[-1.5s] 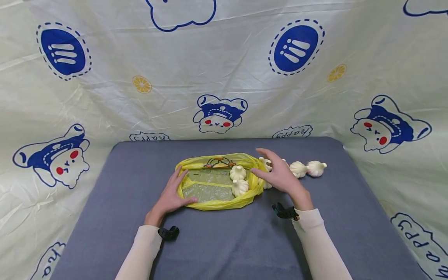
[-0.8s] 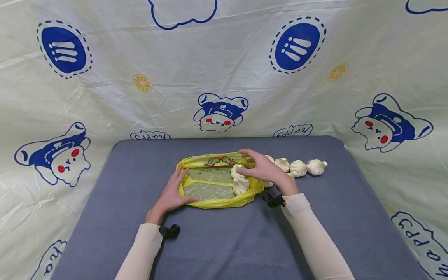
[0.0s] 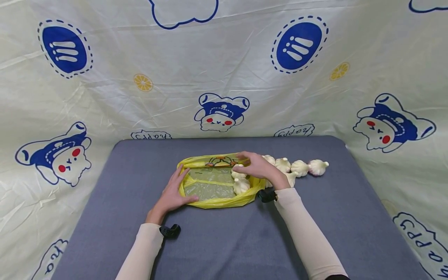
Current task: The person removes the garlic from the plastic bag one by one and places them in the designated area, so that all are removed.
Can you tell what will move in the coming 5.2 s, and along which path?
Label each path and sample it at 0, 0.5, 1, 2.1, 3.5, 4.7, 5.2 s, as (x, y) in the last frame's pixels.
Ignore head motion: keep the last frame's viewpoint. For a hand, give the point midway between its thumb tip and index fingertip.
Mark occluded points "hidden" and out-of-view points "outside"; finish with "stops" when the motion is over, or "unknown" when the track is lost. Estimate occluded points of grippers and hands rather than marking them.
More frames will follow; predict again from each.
white garlic bulb: (238, 172) (235, 173) (233, 173) (233, 168) (278, 165) (310, 179) (305, 183)
right hand: (241, 162) (238, 164) (237, 167) (239, 163) (288, 162) (322, 175) (315, 179)

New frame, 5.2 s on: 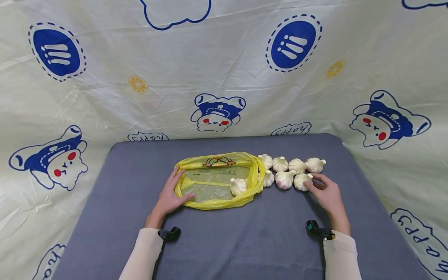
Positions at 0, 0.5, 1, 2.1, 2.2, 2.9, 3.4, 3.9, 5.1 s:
right hand: (312, 178) (311, 175) (310, 175) (289, 157) (280, 157) (241, 169) (237, 176) (240, 181) (242, 173)

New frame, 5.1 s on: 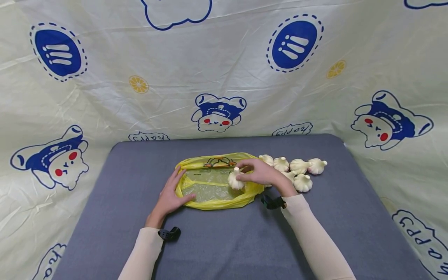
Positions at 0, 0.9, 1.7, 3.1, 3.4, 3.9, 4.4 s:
white garlic bulb: (237, 180) (254, 173) (282, 172) (326, 179) (325, 180) (321, 182) (320, 181)
right hand: (243, 173) (265, 167) (293, 166) (336, 175) (335, 176) (332, 177) (331, 175)

